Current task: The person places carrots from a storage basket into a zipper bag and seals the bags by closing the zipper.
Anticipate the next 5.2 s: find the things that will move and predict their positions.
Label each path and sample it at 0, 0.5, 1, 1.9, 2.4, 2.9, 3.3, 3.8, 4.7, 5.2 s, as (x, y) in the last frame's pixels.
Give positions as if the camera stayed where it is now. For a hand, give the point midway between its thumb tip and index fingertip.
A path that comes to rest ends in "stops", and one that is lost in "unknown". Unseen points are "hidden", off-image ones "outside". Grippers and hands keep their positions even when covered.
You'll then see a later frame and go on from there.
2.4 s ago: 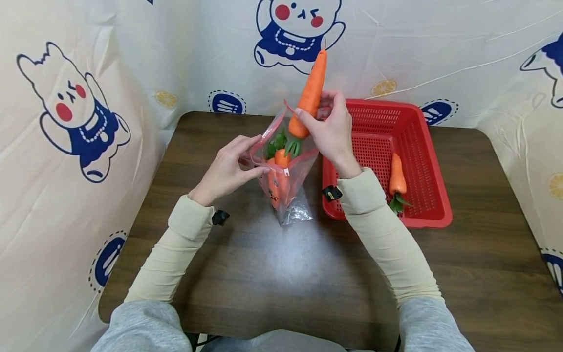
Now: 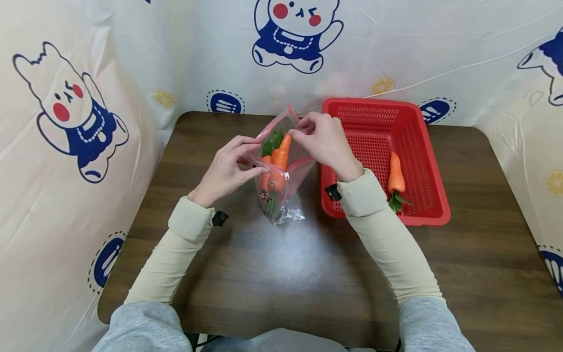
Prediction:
clear zipper bag with pink seal: (283, 168) (287, 165) (289, 165) (289, 160) (288, 158) (285, 156) (285, 157) stops
orange carrot with green top: (280, 163) (281, 162) (280, 162) (273, 161) (271, 160) (268, 159) (268, 160) (269, 160) stops
left hand: (256, 161) (259, 160) (261, 158) (260, 152) (259, 151) (256, 148) (255, 150) (256, 150) (260, 151) (261, 150)
right hand: (286, 130) (313, 124) (341, 134) (378, 150) (378, 161) (376, 167) stops

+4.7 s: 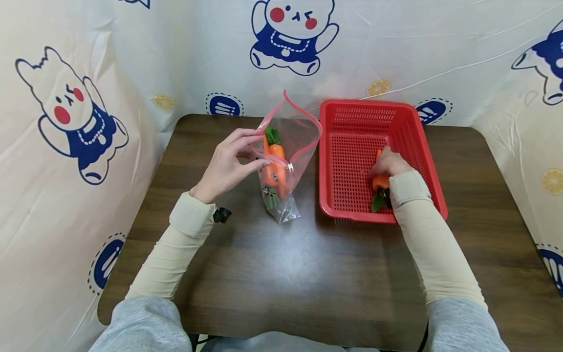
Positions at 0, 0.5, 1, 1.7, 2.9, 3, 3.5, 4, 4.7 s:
orange carrot with green top: (380, 173) (381, 173) (381, 173) (380, 170) (377, 158) (376, 156) (373, 150) (370, 144) (367, 133)
right hand: (368, 166) (369, 166) (369, 166) (369, 164) (365, 152) (365, 151) (365, 144) (362, 138) (360, 125)

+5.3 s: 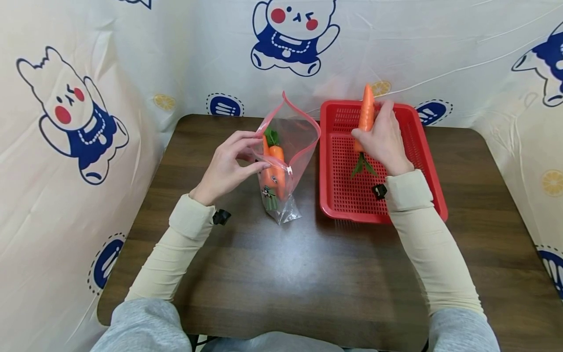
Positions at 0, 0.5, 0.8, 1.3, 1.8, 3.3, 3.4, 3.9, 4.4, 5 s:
orange carrot with green top: (365, 121) (364, 113) (363, 106) (362, 96) (354, 87) (320, 84) (316, 87) (299, 101) (285, 120) (285, 155)
right hand: (358, 114) (357, 106) (357, 100) (357, 90) (351, 81) (314, 81) (311, 83) (293, 97) (282, 109) (300, 112)

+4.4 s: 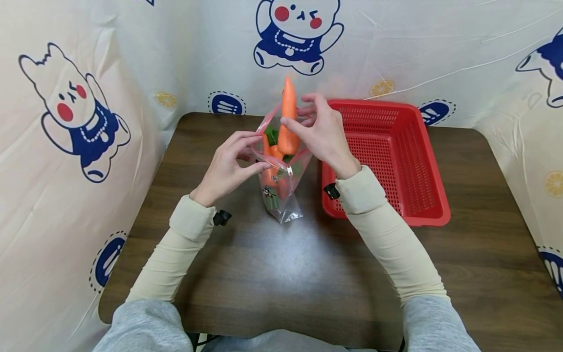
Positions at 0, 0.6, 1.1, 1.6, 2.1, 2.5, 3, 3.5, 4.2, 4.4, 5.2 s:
clear zipper bag with pink seal: (283, 164) (284, 163) (285, 164) (282, 167) (280, 167) (282, 168) (272, 171) (267, 164) stops
orange carrot with green top: (289, 119) (288, 155) (291, 157) (289, 162) (290, 164) (290, 164) (285, 166) (280, 166) (279, 173) stops
left hand: (258, 153) (256, 154) (258, 156) (258, 155) (259, 161) (254, 179) (229, 170) (210, 151) (202, 123) (200, 121) (197, 115)
right hand: (286, 108) (303, 112) (303, 120) (300, 124) (305, 114) (303, 109) (304, 119) (310, 129) (316, 126) (315, 125) (312, 117)

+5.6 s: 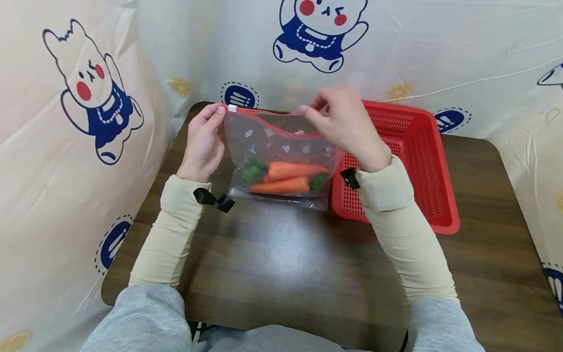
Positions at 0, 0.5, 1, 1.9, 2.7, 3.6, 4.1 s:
orange carrot with green top: (295, 170) (283, 172) (276, 173) (276, 174) (276, 174) (286, 173) (292, 172)
right hand: (297, 111) (228, 120) (219, 117) (224, 116) (225, 118) (246, 121) (259, 124)

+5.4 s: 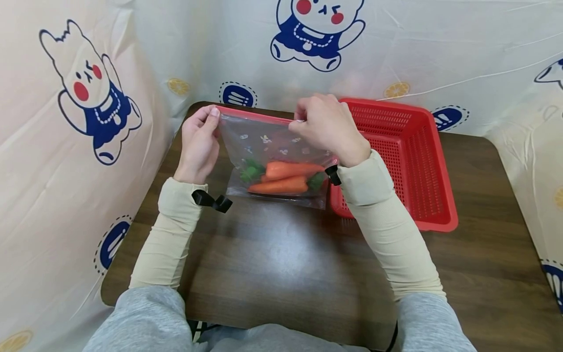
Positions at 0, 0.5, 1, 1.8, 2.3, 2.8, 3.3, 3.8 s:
orange carrot with green top: (292, 170) (291, 169) (291, 169) (284, 169) (289, 168) (281, 166) (282, 159) (282, 158)
left hand: (212, 108) (212, 108) (210, 108) (202, 106) (204, 110) (224, 149) (227, 154) (237, 163)
right hand: (290, 124) (303, 125) (317, 126) (334, 128) (335, 125) (320, 119) (299, 141) (274, 199)

